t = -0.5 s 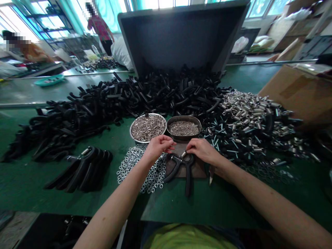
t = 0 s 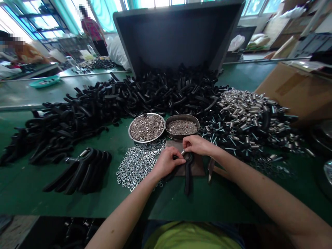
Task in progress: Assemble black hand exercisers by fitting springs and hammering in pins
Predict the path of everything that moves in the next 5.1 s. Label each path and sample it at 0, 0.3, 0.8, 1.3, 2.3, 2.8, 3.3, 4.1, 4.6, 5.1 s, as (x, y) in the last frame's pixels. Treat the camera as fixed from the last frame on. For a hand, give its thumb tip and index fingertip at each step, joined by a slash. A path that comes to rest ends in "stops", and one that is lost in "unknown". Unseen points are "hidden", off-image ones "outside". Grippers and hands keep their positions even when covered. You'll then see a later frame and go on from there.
black hand exerciser: (183, 168) (183, 167) (184, 168) (184, 167) (183, 169) (182, 164) (78, 166) (72, 167) stops
wooden-handled hammer: (222, 174) (222, 174) (232, 178) (201, 156) (201, 167) (214, 171) (224, 173) (218, 165) (239, 181) (239, 181)
black exerciser handle: hidden hidden hidden hidden hidden hidden hidden hidden (153, 102) (147, 150)
left hand: (185, 161)/(183, 160) (185, 162)/(183, 162) (185, 162)/(182, 161) (185, 162)/(181, 158) (176, 170)/(174, 169) (173, 168)/(170, 167) (68, 166)/(67, 165) (168, 110)/(166, 107) (160, 99)/(158, 101) (147, 152)/(149, 149)
right hand: (186, 150)/(184, 149) (213, 161)/(210, 160) (236, 182)/(237, 180) (210, 162)/(201, 150) (215, 175)/(202, 160) unknown

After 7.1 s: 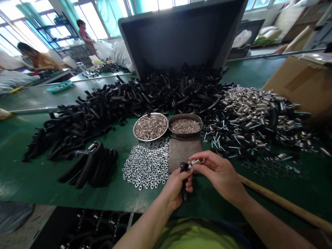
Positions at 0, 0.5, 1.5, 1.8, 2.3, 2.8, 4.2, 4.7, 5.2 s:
black exerciser handle: (184, 181) (175, 179) (171, 177) (178, 175) (175, 176) (177, 177) (173, 168) (176, 161) (183, 163)
silver coil spring: (196, 162) (177, 162) (172, 159) (179, 162) (177, 154) (169, 154) (169, 151) (174, 150) hidden
adjusting screw with black knob: hidden hidden hidden hidden hidden (220, 121) (181, 162) (180, 159) (185, 164)
left hand: (194, 170)/(190, 172) (187, 181)/(182, 180) (170, 156)/(177, 166) (182, 162)/(183, 174) (168, 153)/(181, 165) (171, 157)/(174, 162) (173, 157)/(174, 155) (184, 165)/(174, 155) (190, 172)/(181, 157)
right hand: (194, 165)/(191, 160) (177, 156)/(174, 157) (175, 161)/(173, 162) (180, 167)/(181, 166) (222, 123)/(214, 123) (220, 125)/(217, 122) (182, 163)/(178, 156) (175, 144)/(178, 150) (159, 127)/(158, 128)

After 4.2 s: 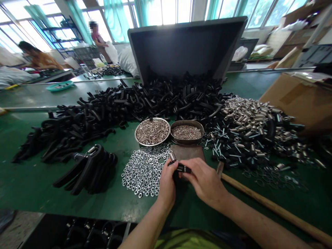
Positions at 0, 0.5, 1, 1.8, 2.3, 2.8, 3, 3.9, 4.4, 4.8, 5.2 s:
black exerciser handle: (176, 175) (178, 167) (185, 170) (185, 171) (184, 170) (184, 172) (185, 171) (177, 172) (182, 176) (186, 172) (185, 173)
silver coil spring: (173, 157) (176, 157) hidden hidden (188, 161) hidden hidden (182, 152) (185, 154) (190, 160) (195, 164)
adjusting screw with black knob: (185, 169) (183, 166) (187, 171) (188, 171) (187, 171) (188, 171) (188, 171) (174, 158) (178, 162) (189, 172) (189, 174)
left hand: (177, 163)/(178, 161) (187, 172)/(176, 162) (192, 180)/(183, 164) (193, 180)/(183, 164) (190, 180)/(184, 165) (192, 179)/(183, 165) (192, 181)/(186, 159) (172, 156)/(179, 159) (176, 159)/(183, 161) (193, 183)/(190, 161) (190, 184)/(186, 166)
right hand: (186, 170)/(182, 162) (178, 150)/(181, 156) (161, 132)/(160, 133) (161, 132)/(159, 134) (187, 155)/(183, 158) (185, 167)/(181, 167) (189, 155)/(186, 156) (192, 139)/(191, 139) (188, 160)/(189, 161) (194, 165)/(193, 165) (231, 183)/(234, 179)

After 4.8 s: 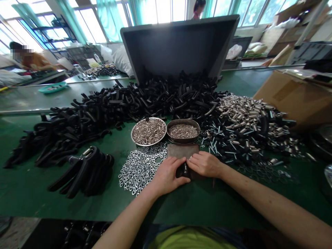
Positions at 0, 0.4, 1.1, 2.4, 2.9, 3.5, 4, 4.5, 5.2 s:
wooden-handled hammer: (214, 183) (231, 180) (230, 166) (236, 182) stops
black exerciser handle: (182, 171) (182, 172) (182, 170) (198, 181) (200, 182) (202, 183) (203, 203) (197, 198) (194, 204)
silver coil spring: (187, 158) (192, 163) (191, 162) (200, 159) (199, 158) (198, 158) (196, 165) (188, 167) (188, 175)
adjusting screw with black knob: (186, 171) (186, 172) (186, 171) hidden hidden (208, 169) (213, 184) (204, 179) (197, 175)
black hooked exerciser handle: hidden hidden hidden hidden hidden (129, 131) (180, 175) (175, 175) (178, 181)
left hand: (190, 181)/(186, 160) (187, 183)/(182, 165) (187, 183)/(183, 164) (137, 119)/(140, 116) unknown
right hand: (190, 164)/(189, 164) (227, 180)/(229, 176) (220, 171)/(210, 158) (199, 164)/(195, 166) unknown

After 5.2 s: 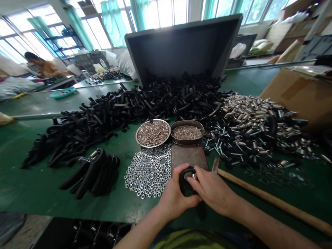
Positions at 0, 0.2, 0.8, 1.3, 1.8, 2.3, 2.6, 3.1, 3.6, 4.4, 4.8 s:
wooden-handled hammer: (239, 183) (239, 183) (239, 183) (239, 183) (239, 183) (226, 174) (232, 173) (209, 165) (232, 174) (230, 177) (230, 177)
black exerciser handle: (200, 206) (195, 189) (191, 187) (191, 187) (191, 187) (192, 188) (192, 187) (191, 185) (172, 171) (180, 176) (180, 176)
silver coil spring: (193, 176) (190, 164) (186, 163) (186, 163) (186, 163) (187, 163) (187, 163) (186, 163) (188, 160) (191, 160) (191, 160)
adjusting screw with black knob: (202, 177) (201, 176) (196, 173) (196, 173) (195, 174) (197, 173) (197, 172) (197, 172) (179, 155) (179, 162) (179, 162)
black hooked exerciser handle: (184, 183) (183, 168) (176, 178) (176, 178) (176, 181) (181, 167) (181, 167) (178, 168) (184, 184) (197, 179) (197, 179)
left hand: (199, 196)/(187, 165) (193, 176)/(187, 157) (155, 136)/(155, 137) (166, 150)/(165, 148) (183, 166)/(181, 169) (185, 168)/(182, 170) (188, 170)/(183, 171) (181, 178)/(185, 169) (187, 179)/(188, 172) (183, 138)/(183, 137) (186, 137)/(186, 136)
right hand: (190, 176)/(191, 179) (188, 166)/(193, 169) (160, 133)/(160, 134) (183, 144)/(182, 147) (184, 156)/(185, 159) (222, 174)/(220, 170) (237, 178)/(235, 175) (215, 169)/(206, 162) (232, 173)/(228, 166) (188, 133)/(189, 135) (201, 129)/(197, 131)

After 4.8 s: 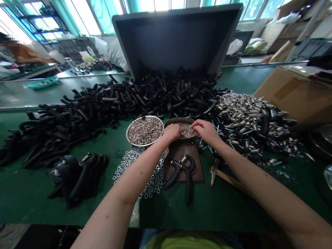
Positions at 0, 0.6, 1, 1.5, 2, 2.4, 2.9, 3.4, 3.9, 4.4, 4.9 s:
wooden-handled hammer: (229, 181) (229, 181) (229, 181) (229, 181) (229, 181) (229, 181) (229, 181) (229, 181) (229, 171) (229, 162) (210, 158)
black exerciser handle: (172, 176) (172, 176) (172, 177) (173, 174) (173, 173) (174, 172) (173, 175) (172, 175) (173, 171) (174, 168) (174, 168)
left hand: (179, 135)/(180, 134) (176, 138)/(171, 139) (172, 158)/(170, 161) (187, 168)/(185, 168) (188, 168)/(185, 168) (188, 167)/(184, 166) (188, 168)/(183, 165) (187, 169)/(183, 165) (186, 169)/(185, 168) (173, 179)/(184, 167) (173, 180)/(184, 167)
right hand: (195, 128)/(191, 129) (188, 157)/(187, 156) (186, 157)/(186, 156) (187, 158)/(187, 156) (188, 157)/(188, 156) (187, 157)/(187, 156) (187, 157)/(188, 155) (187, 157)/(188, 156) (198, 163)/(194, 157) (237, 176)/(229, 162) (215, 167)/(206, 152)

